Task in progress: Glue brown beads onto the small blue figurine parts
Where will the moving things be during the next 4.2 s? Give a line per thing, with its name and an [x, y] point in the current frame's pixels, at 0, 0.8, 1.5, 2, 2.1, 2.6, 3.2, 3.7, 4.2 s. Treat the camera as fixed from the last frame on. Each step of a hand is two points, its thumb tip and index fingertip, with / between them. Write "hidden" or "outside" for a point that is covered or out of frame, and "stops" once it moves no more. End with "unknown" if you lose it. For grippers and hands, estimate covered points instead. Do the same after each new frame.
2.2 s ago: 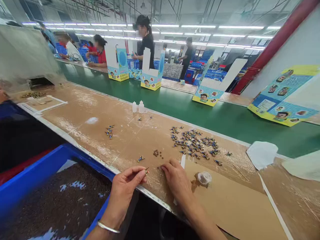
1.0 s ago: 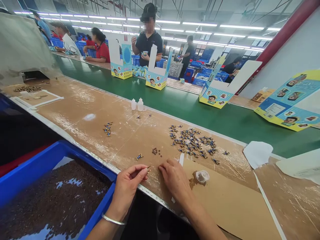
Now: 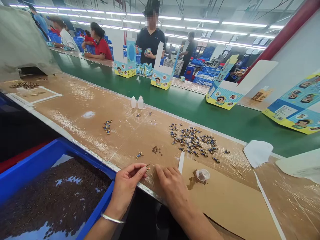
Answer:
small blue and gold figurine part: [147, 167] [146, 166] [145, 166] [148, 167] [150, 167] [186, 175] [211, 172] [208, 166] [207, 169]
left hand: [147, 167]/[147, 165] [146, 166]/[146, 165] [144, 166]/[144, 164] [148, 167]/[146, 165] [150, 168]/[148, 166] [187, 175]/[181, 172] [215, 172]/[206, 171] [213, 167]/[203, 166] [211, 171]/[203, 169]
right hand: [162, 176]/[156, 167] [153, 158]/[153, 151] [157, 171]/[149, 166] [194, 187]/[188, 175] [214, 202]/[211, 185] [259, 165]/[260, 159] [263, 166]/[259, 159] [266, 167]/[258, 159] [267, 167]/[259, 160]

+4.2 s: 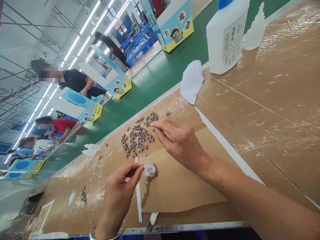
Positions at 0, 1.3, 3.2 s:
small blue and gold figurine part: [143, 167] [104, 208] [116, 201]
left hand: [143, 169]/[143, 169] [105, 209]/[105, 207] [113, 208]/[114, 205]
right hand: [159, 128]/[151, 127] [155, 145]/[141, 139] [121, 229]/[127, 228]

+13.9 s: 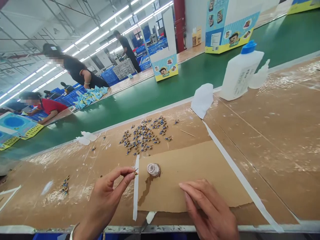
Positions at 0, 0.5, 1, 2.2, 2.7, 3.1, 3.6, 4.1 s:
small blue and gold figurine part: [136, 172] [148, 163] [152, 163] [98, 204] [100, 202] [96, 202] [98, 204] [97, 206]
left hand: [133, 175]/[134, 173] [146, 167]/[146, 167] [151, 165]/[151, 166] [95, 211]/[94, 206] [96, 208]/[97, 204] [92, 208]/[93, 203] [95, 210]/[95, 206] [95, 212]/[93, 209]

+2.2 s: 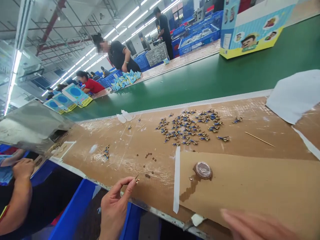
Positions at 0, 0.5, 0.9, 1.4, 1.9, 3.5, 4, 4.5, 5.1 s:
small blue and gold figurine part: [137, 179] [138, 178] [135, 177] [137, 180] [137, 181] [143, 183] [138, 183] stops
left hand: [135, 185]/[133, 180] [135, 182]/[135, 179] [132, 181]/[133, 177] [135, 184]/[135, 181] [135, 185]/[134, 183] [140, 185]/[141, 188] [135, 185]/[136, 188] stops

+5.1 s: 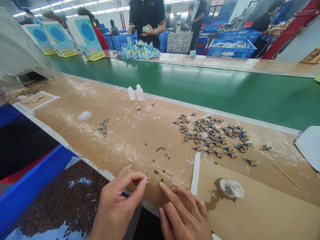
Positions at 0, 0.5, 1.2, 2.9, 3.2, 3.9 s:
small blue and gold figurine part: [147, 179] [153, 182] [155, 181] [163, 178] [164, 177] [164, 181]
left hand: [144, 182]/[145, 184] [149, 184]/[150, 188] [152, 183]/[152, 186] [161, 178]/[160, 180] [162, 179]/[160, 180] [162, 182]/[161, 184]
right hand: [168, 204]/[167, 210] [175, 207]/[175, 216] [177, 218]/[175, 227] unknown

